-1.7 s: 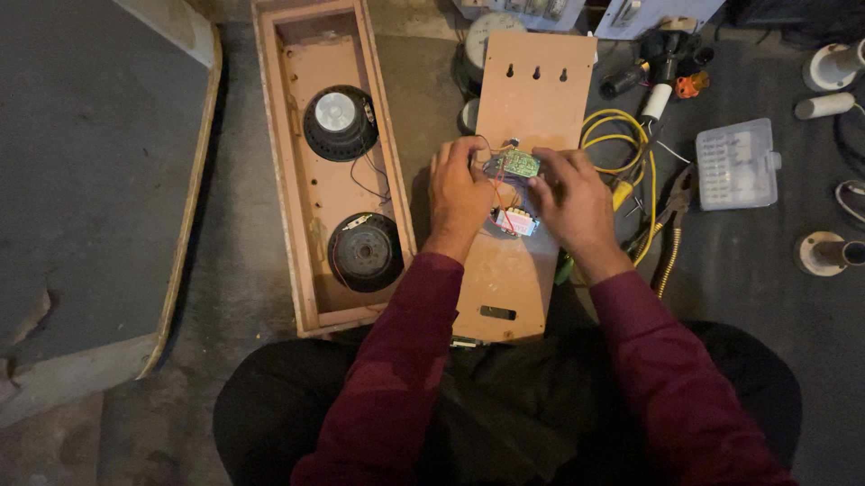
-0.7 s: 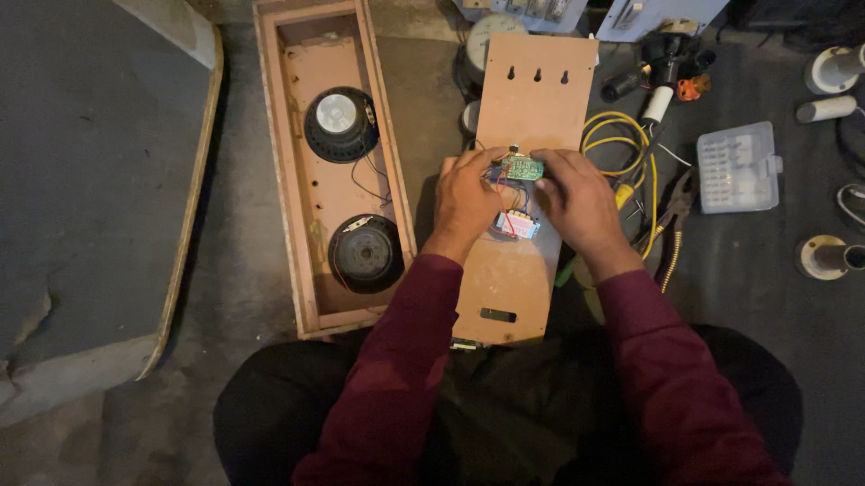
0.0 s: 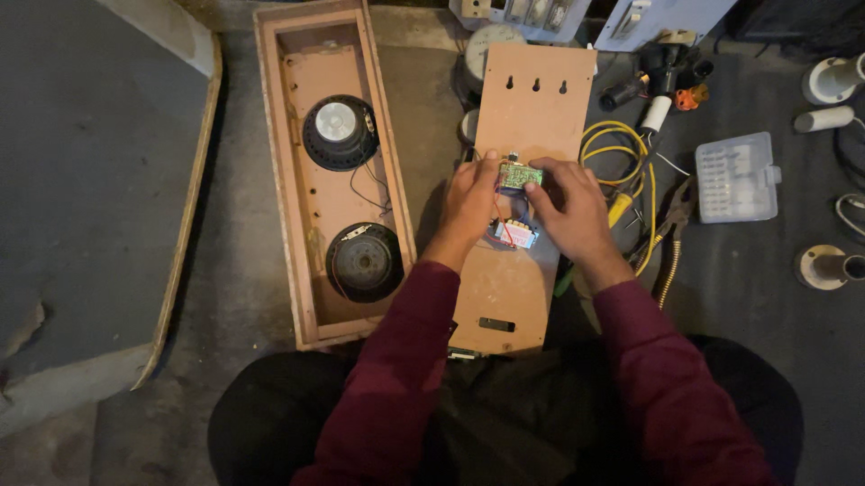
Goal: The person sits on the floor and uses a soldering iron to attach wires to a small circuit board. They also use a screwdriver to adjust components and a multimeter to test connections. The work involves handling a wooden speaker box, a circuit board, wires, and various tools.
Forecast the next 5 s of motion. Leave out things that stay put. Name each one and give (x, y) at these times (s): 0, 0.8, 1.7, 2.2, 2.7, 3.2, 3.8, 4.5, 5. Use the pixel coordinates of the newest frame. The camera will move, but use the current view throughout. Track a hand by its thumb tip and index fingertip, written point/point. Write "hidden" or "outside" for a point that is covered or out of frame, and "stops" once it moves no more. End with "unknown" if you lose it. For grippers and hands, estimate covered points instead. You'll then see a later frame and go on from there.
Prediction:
left hand: (492, 160)/(501, 171) (504, 187)/(507, 156) (500, 176)/(506, 166) (504, 178)/(500, 182) (507, 182)/(498, 165) (500, 170)/(498, 158) (506, 174)/(504, 166) (499, 180)/(504, 161) (488, 170)/(492, 149)
right hand: (529, 188)/(537, 164) (522, 191)/(531, 147) (526, 188)/(528, 148) (532, 174)/(526, 152) (533, 176)/(528, 152) (531, 176)/(530, 151) (525, 181)/(530, 152) (525, 183)/(530, 155) (552, 166)/(560, 148)

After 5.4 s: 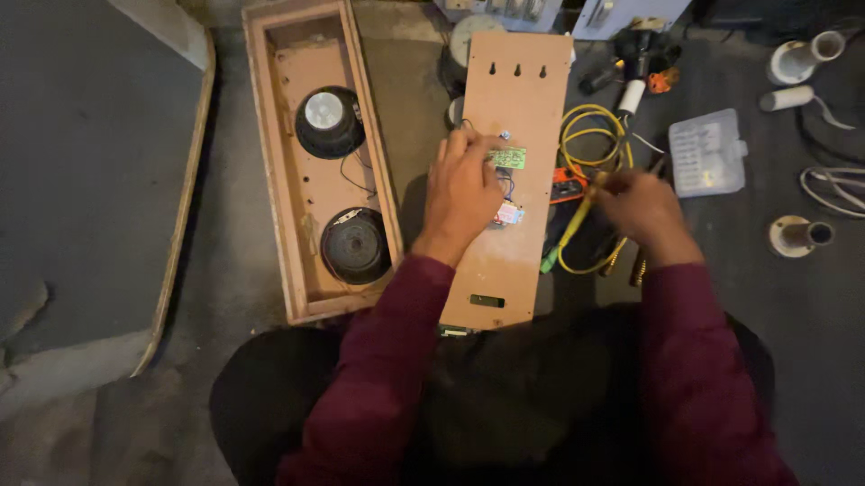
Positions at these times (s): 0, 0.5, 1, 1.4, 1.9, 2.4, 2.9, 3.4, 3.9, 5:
small green circuit board: (507, 158) (505, 177) (505, 177) (505, 177) (513, 160) stops
green-handled screwdriver: (550, 259) (550, 259) (588, 260) (561, 177) (559, 165) (559, 151) (555, 152) (556, 154) (553, 153) (548, 154)
left hand: (487, 167)/(499, 145) (483, 278)/(503, 262) (477, 276)/(497, 263) (480, 190)/(493, 163) (497, 155)/(510, 139) stops
right hand: (590, 189)/(609, 184) (588, 240)/(596, 233) (600, 228)/(629, 240) (560, 179)/(556, 175) (563, 174)/(568, 163) (571, 158)/(578, 157) (562, 153)/(571, 155) (563, 156)/(572, 158) (560, 155)/(569, 157) (550, 155)/(564, 160)

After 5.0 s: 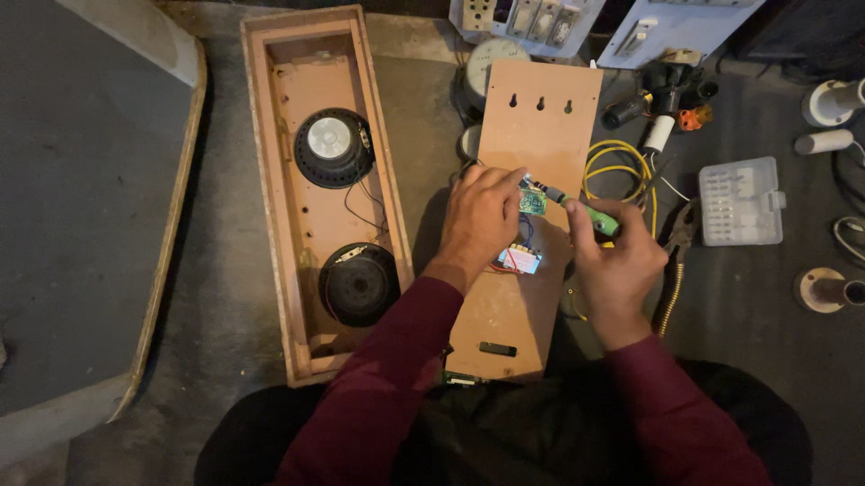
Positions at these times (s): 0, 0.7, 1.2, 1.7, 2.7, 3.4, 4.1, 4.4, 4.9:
green-handled screwdriver: (574, 207) (569, 207) (572, 205) (569, 206) (571, 201) (613, 215) (555, 291) (588, 299) (631, 282)
thin red and black speaker wire: (358, 205) (358, 205) (358, 205) (358, 205) (358, 205) (358, 205) (358, 205) (358, 205) (391, 220)
small dark control board: (433, 357) (433, 357) (433, 357) (433, 357) (433, 357) (433, 357) (433, 357) (433, 357) (450, 330)
left hand: (518, 193)/(524, 169) (517, 194)/(524, 171) (517, 194)/(524, 171) (514, 197)/(524, 173) (515, 194)/(523, 169) (485, 216)/(500, 190) (389, 319)/(393, 294) (403, 341)/(397, 329) (410, 320)/(407, 309)
right hand: (574, 202)/(590, 207) (565, 205)/(581, 199) (570, 208)/(586, 200) (570, 216)/(571, 205) (575, 211)/(579, 195) (621, 216)/(627, 212) (562, 296)/(569, 289) (599, 296)/(608, 293) (430, 341)/(436, 297)

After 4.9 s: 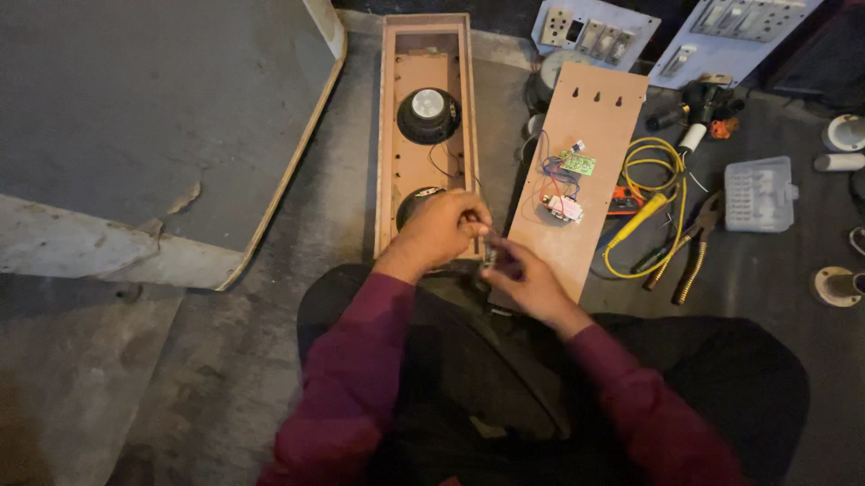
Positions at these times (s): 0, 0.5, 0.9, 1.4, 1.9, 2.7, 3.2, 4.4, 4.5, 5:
thin red and black speaker wire: (466, 178) (474, 178) (475, 166) (454, 166) (446, 165) (444, 169) (456, 168) (443, 163) (444, 170) (440, 153)
small dark control board: (506, 269) (513, 247) (497, 225) (475, 219) (466, 200) hidden hidden hidden hidden hidden
left hand: (486, 230)/(484, 222) (448, 172)/(455, 169) (437, 158)/(443, 154) (418, 141)/(429, 144) (409, 138)/(406, 128) (449, 190)/(452, 199) (455, 163)/(463, 181) (390, 147)/(382, 145) (409, 143)/(410, 133) (426, 164)/(426, 167)
right hand: (488, 275)/(495, 243) (498, 244)/(501, 237) (499, 197)/(488, 209) (447, 208)/(458, 218) (461, 180)/(460, 196) (421, 223)/(427, 219) (475, 172)/(483, 151) (463, 185)/(461, 178) (452, 184)/(451, 175) (444, 168)/(447, 162)

